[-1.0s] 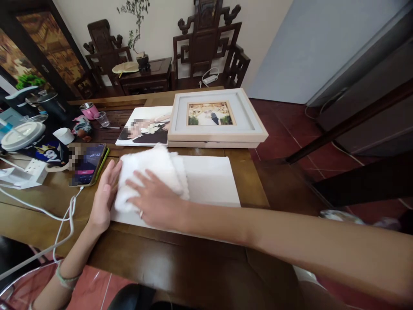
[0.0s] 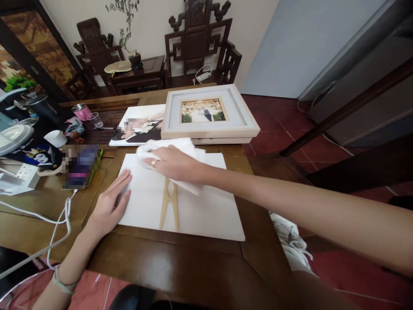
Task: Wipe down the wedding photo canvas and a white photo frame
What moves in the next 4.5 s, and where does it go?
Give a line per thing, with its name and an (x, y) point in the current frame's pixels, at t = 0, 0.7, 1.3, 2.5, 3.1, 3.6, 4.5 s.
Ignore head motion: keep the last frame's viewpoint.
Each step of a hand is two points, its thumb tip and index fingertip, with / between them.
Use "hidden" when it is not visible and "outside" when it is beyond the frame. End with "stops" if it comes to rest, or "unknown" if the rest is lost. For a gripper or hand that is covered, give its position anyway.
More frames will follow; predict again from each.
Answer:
white fluffy cloth: (173, 159) (209, 192) (225, 222) (214, 166) (208, 174) (183, 215) (170, 179)
right hand: (146, 159)/(149, 167) (206, 226)/(186, 222) (197, 270)/(194, 266) (210, 192)/(192, 187) (197, 188)/(182, 189) (178, 263)/(160, 253) (154, 210)/(142, 200)

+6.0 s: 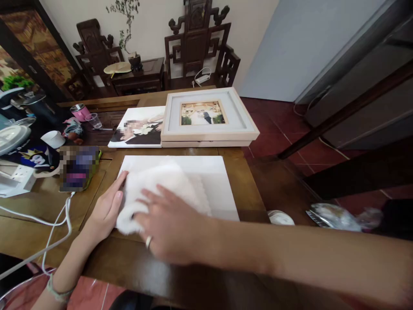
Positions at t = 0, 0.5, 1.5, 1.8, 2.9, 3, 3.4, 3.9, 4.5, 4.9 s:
white fluffy cloth: (163, 196) (153, 162) (216, 167) (219, 196) (182, 195) (178, 172) (169, 211) (165, 167) (162, 181) (140, 196)
left hand: (122, 192)/(126, 173) (130, 196)/(132, 179) (132, 195)/(134, 179) (131, 196)/(134, 178) (132, 196)/(134, 178) (132, 196)/(134, 178) (130, 196)/(134, 179) (128, 194)/(133, 178) (127, 195)/(132, 177) (95, 185)/(106, 165)
right hand: (141, 232)/(138, 222) (131, 159)/(134, 168) (200, 177)/(193, 179) (206, 225)/(192, 226) (168, 233)/(150, 218) (165, 199)/(150, 189) (151, 255)/(141, 243) (148, 187)/(140, 177) (147, 208)/(138, 197) (125, 231)/(115, 225)

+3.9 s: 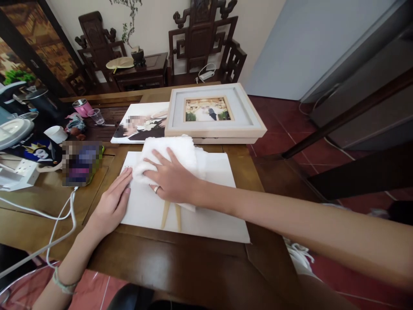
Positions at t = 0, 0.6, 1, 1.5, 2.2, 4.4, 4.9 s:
white fluffy cloth: (169, 164) (166, 177) (144, 192) (171, 175) (206, 162) (229, 190) (187, 209)
left hand: (131, 190)/(136, 174) (131, 191)/(136, 173) (99, 180)/(110, 160) (133, 190)/(137, 172) stops
right hand: (152, 183)/(143, 173) (151, 204)/(141, 193) (129, 226)/(118, 220) (150, 187)/(146, 189) (190, 148)/(189, 161) (211, 197)/(208, 199) (179, 253)/(164, 243)

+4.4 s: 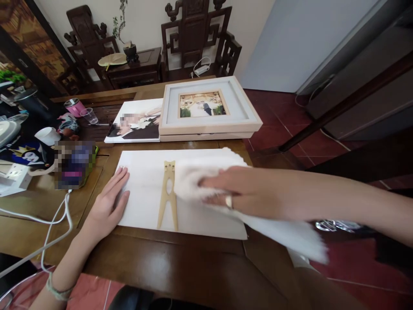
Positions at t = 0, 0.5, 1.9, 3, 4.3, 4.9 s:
white fluffy cloth: (223, 188) (182, 208) (168, 176) (157, 220) (223, 216) (212, 169)
left hand: (129, 193)/(132, 173) (129, 194)/(131, 174) (127, 193)/(131, 173) (114, 187)/(121, 169) (125, 193)/(128, 173) (126, 192)/(128, 174)
right hand: (205, 196)/(202, 197) (174, 254)/(159, 244) (148, 206)/(138, 198) (138, 266)/(133, 254) (222, 252)/(215, 262) (203, 203)/(190, 201)

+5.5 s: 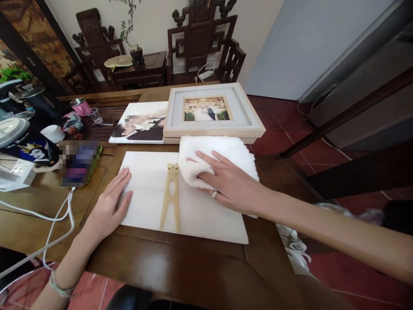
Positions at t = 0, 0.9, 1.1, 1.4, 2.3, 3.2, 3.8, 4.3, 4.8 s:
white fluffy cloth: (216, 165) (189, 178) (180, 216) (180, 167) (174, 165) (152, 172) (173, 179) (152, 157) (218, 166)
right hand: (207, 186)/(195, 182) (167, 209)/(160, 200) (160, 261)/(156, 250) (166, 190)/(153, 181) (155, 186)/(146, 175) (135, 202)/(127, 193) (153, 200)/(150, 199) (128, 155)/(128, 155) (208, 192)/(194, 191)

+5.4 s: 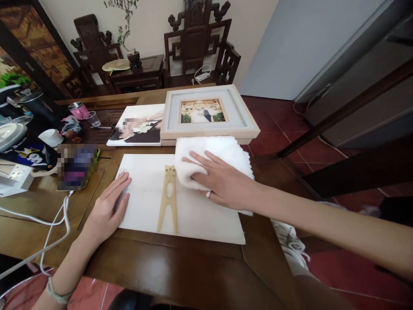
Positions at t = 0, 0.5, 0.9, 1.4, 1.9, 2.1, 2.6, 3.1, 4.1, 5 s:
white fluffy cloth: (213, 167) (221, 226) (217, 167) (215, 211) (182, 188) (179, 222) (173, 173) (167, 188) hidden (208, 168)
right hand: (206, 193)/(189, 184) (201, 271)/(189, 256) (210, 183)/(197, 185) (207, 244)/(190, 241) (163, 225)/(150, 214) (160, 270)/(149, 256) (154, 204)/(143, 194) (151, 216)/(138, 207) unknown

